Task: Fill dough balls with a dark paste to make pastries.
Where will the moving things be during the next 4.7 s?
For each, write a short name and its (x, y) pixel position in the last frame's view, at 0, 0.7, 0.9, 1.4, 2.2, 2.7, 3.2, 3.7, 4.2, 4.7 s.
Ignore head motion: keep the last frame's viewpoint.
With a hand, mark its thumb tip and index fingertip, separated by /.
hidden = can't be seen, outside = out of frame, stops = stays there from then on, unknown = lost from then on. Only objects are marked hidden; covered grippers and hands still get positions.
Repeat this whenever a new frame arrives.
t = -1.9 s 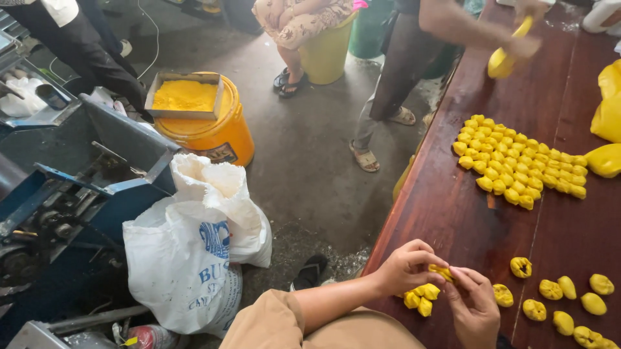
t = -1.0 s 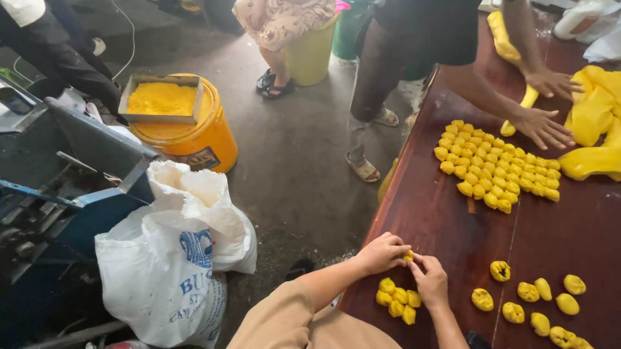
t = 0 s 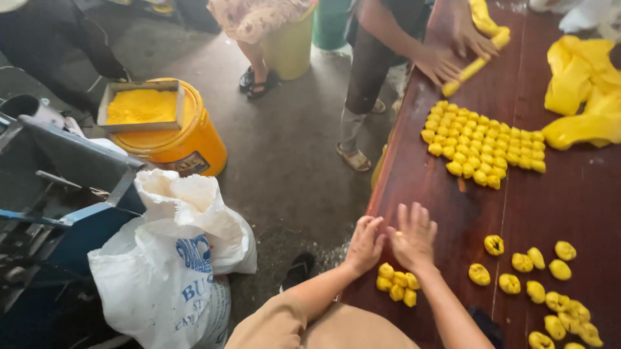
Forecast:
yellow dough ball: (398, 235) (402, 254) (497, 241) (503, 229) (514, 209) stops
yellow dough ball: (386, 271) (386, 271) (386, 271) (390, 260) (395, 242) (391, 249) (429, 247) (418, 251) (413, 251) (394, 247)
left hand: (383, 236)/(382, 218) (363, 233)/(365, 220) (364, 229)/(365, 215) (402, 249)/(404, 243) (385, 243)/(393, 233) (390, 257)/(389, 244) (419, 261)/(420, 240) (410, 253)/(414, 240) (404, 257)/(408, 247) (382, 260)/(390, 238)
right hand: (390, 230)/(403, 207) (405, 252)/(412, 244) (513, 238)/(518, 230) (522, 276)/(525, 267) (454, 307)/(462, 301) (463, 280)/(462, 273) (424, 254)/(436, 250) (417, 260)/(421, 251) (408, 259)/(412, 248) (388, 258)/(393, 247)

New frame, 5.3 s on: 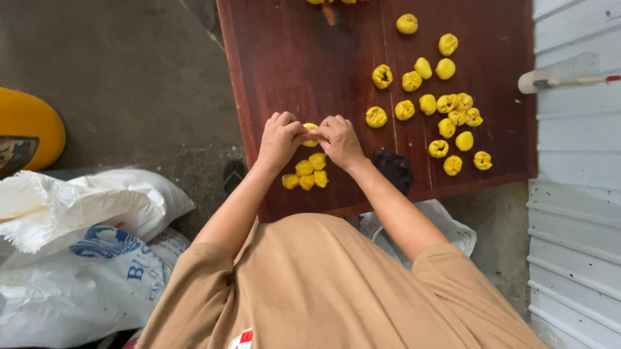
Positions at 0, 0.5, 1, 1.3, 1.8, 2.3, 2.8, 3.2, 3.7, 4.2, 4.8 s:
yellow dough ball: (310, 134) (337, 104) (402, 46) stops
yellow dough ball: (304, 168) (304, 168) (312, 143) (317, 127) (304, 135) (317, 132) (330, 143) (322, 146) (324, 150) (305, 135) (306, 130)
pinch of dark paste: hidden hidden hidden hidden hidden (358, 143) (335, 147) hidden hidden hidden hidden
left hand: (308, 137)/(303, 134) (282, 133)/(280, 117) (309, 175)/(301, 161) (323, 140)/(309, 100) (311, 145)/(305, 120) (310, 133)/(309, 124) (331, 150)/(327, 134) (325, 144)/(322, 134) (325, 156)/(325, 143) (307, 150)/(300, 113) (289, 131)/(282, 111)
right hand: (312, 138)/(313, 136) (333, 110)/(340, 92) (388, 113)/(400, 98) (381, 155)/(385, 141) (386, 151)/(390, 144) (366, 148)/(363, 136) (332, 155)/(332, 132) (333, 155)/(327, 138) (329, 149)/(330, 137) (314, 143)/(312, 127) (315, 130)/(324, 104)

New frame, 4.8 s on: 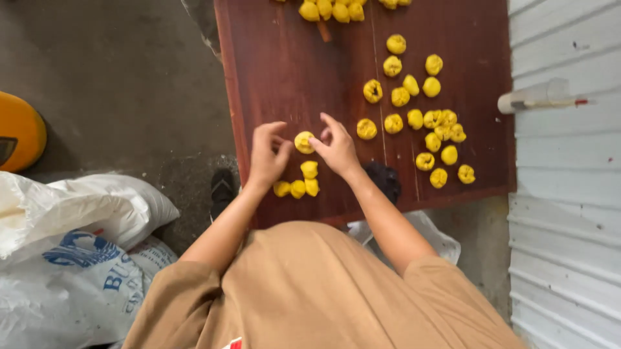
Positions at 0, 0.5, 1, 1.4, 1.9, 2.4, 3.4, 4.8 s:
yellow dough ball: (305, 142) (425, 133) (420, 140) stops
yellow dough ball: (310, 170) (317, 166) (321, 156) (313, 157) (333, 159) (319, 157) (309, 151) (401, 141)
yellow dough ball: (281, 189) (281, 189) (281, 189) (281, 189) (281, 189) (281, 189) (281, 189) (283, 161)
pinch of dark paste: hidden hidden hidden (399, 151) (332, 157) hidden hidden hidden
left hand: (287, 143)/(281, 124) (315, 175)/(311, 158) (319, 165)/(322, 140) (314, 153)/(308, 145) (338, 168)/(335, 140) (316, 150)/(315, 139) (310, 152)/(308, 150) (283, 158)/(286, 144)
right hand: (312, 143)/(322, 117) (422, 137)/(437, 127) (394, 170)/(392, 156) (403, 152)/(400, 141) (332, 162)/(344, 133) (318, 176)/(323, 148) (311, 154)/(310, 149) (373, 162)/(371, 156)

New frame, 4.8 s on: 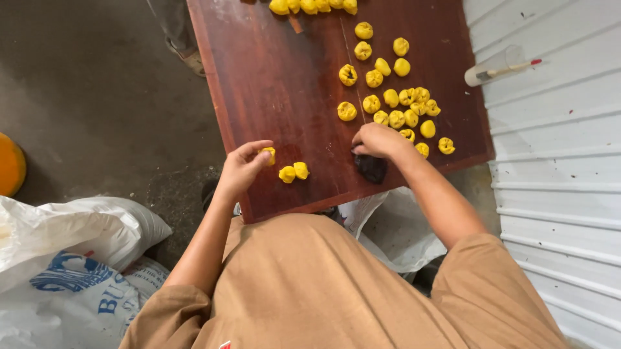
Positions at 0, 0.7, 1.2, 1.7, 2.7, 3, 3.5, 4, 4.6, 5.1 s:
yellow dough ball: (268, 155) (292, 136) (300, 148) (297, 154) (298, 150) (290, 153) (285, 146) (284, 148) (426, 67) (419, 52)
yellow dough ball: (287, 174) (287, 174) (287, 174) (287, 174) (287, 174) (287, 174) (287, 174) (287, 174) (291, 178) (278, 156)
pinch of dark paste: hidden (297, 142) (307, 150) hidden hidden hidden hidden hidden hidden hidden
left hand: (270, 156)/(271, 142) (288, 146)/(288, 129) (311, 153)/(306, 137) (301, 152)/(297, 141) (304, 153)/(300, 143) (296, 151)/(301, 139) (286, 152)/(288, 150) (278, 152)/(277, 145) (291, 190)/(292, 176) (277, 161)/(273, 144)
right hand: (359, 152)/(356, 148) (299, 146)/(299, 138) (307, 155)/(306, 136) (309, 160)/(305, 145) (308, 150)/(306, 145) (303, 157)/(296, 130) (293, 151)/(289, 148) (292, 150)/(293, 145) (426, 82)/(451, 80) (374, 163)/(373, 151)

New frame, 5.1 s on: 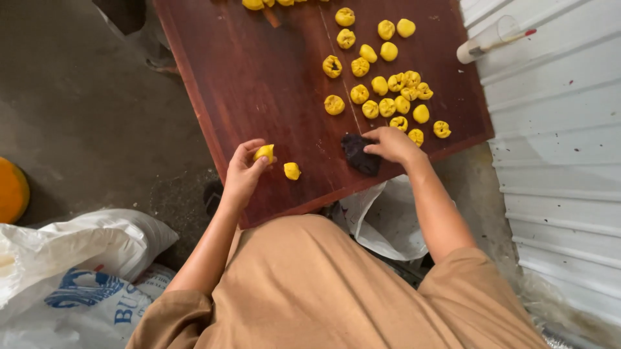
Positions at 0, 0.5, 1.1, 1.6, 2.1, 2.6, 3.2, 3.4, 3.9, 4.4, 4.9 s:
yellow dough ball: (265, 154) (271, 161) (291, 144) (290, 149) (288, 152) (267, 150) (265, 151) (269, 150) (269, 148) (411, 52) (456, 58)
yellow dough ball: (292, 171) (292, 171) (292, 171) (292, 171) (292, 171) (292, 171) (292, 171) (292, 171) (292, 171) (282, 163) (287, 163)
pinch of dark paste: hidden (370, 132) (297, 144) (294, 148) (291, 153) hidden hidden hidden hidden hidden hidden
left hand: (265, 159)/(260, 142) (275, 165)/(272, 148) (301, 152)/(293, 132) (292, 145)/(289, 137) (295, 164)/(289, 141) (268, 155)/(269, 149) (270, 158)/(261, 132) (271, 156)/(266, 136) (238, 142)/(225, 123) (282, 174)/(287, 154) (312, 147)/(310, 113)
right hand: (365, 151)/(364, 138) (365, 138)/(365, 127) (301, 149)/(304, 142) (297, 166)/(294, 138) (297, 157)/(295, 136) (278, 153)/(269, 144) (273, 155)/(270, 150) (272, 154)/(274, 152) (274, 154)/(279, 139) (393, 106)/(402, 95) (392, 159)/(395, 150)

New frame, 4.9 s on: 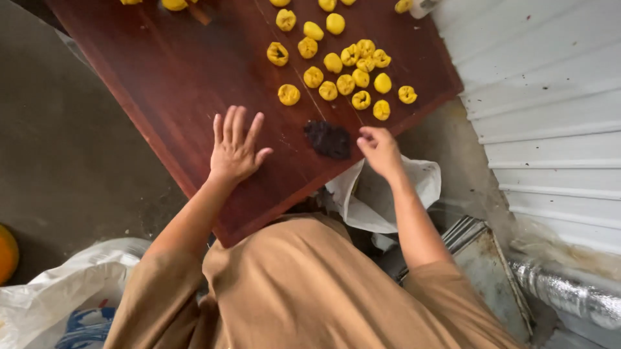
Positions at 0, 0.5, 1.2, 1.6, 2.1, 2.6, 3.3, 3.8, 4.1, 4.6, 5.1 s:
yellow dough ball: (240, 176) (247, 174) (230, 168) (257, 157) (260, 162) (249, 170) (244, 186) (242, 179) (246, 177) (245, 185) (367, 2)
pinch of dark paste: hidden hidden hidden (308, 142) (275, 151) (264, 160) hidden hidden hidden hidden hidden
left hand: (271, 151)/(261, 116) (273, 134)/(265, 107) (233, 166)/(224, 160) (261, 152)/(258, 138) (268, 154)/(263, 137) (264, 156)/(259, 140) (267, 184)/(261, 168) (255, 186)/(242, 158) (253, 170)/(250, 174) (217, 168)/(209, 150) (220, 171)/(214, 154)
right hand: (360, 143)/(362, 132) (349, 147)/(340, 126) (342, 136)/(340, 127) (320, 144)/(310, 134) (283, 151)/(287, 130) (267, 175)/(265, 152) (267, 177)/(266, 168) (263, 179)/(255, 163) (258, 173)/(255, 172) (251, 191)/(245, 172) outside

